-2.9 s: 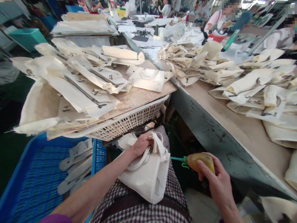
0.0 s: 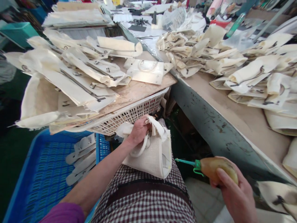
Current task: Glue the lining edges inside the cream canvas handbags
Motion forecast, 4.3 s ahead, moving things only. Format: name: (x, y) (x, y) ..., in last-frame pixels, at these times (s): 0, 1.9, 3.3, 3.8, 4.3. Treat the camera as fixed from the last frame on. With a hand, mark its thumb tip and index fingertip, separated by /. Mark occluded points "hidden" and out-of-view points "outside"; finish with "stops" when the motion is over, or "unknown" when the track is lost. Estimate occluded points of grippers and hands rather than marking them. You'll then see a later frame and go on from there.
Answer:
cream canvas handbag: (148, 150) (154, 149) (152, 154) (138, 148) (125, 164)
amber glue bottle with green nozzle: (216, 170) hidden (214, 165) (226, 177) (198, 168)
left hand: (152, 125)/(153, 125) (158, 125)/(163, 127) (160, 129)/(165, 132) (156, 149)/(159, 154) (139, 166)/(143, 172)

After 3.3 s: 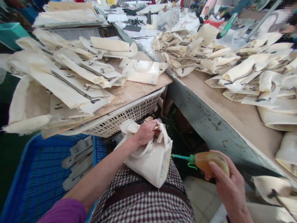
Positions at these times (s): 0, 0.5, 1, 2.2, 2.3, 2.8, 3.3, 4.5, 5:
cream canvas handbag: (148, 155) (134, 150) (120, 167) (115, 165) stops
amber glue bottle with green nozzle: (210, 163) (222, 175) (194, 167) (188, 161) (187, 163) (186, 161) (189, 163) (187, 168) (188, 176)
left hand: (156, 130)/(161, 132) (152, 150)/(155, 155) (134, 168)/(138, 174) (131, 170)/(134, 176) (133, 170)/(135, 176) (132, 170)/(134, 178) (129, 174)/(132, 181) (127, 177)/(129, 186) (128, 174)/(129, 184)
right hand: (211, 161)/(211, 153) (226, 173)/(220, 165) (195, 167)/(198, 157) (185, 162)/(191, 152) (184, 164)/(189, 154) (184, 161)/(189, 152) (188, 162)/(192, 154) (185, 165)/(189, 158) (187, 174)/(188, 166)

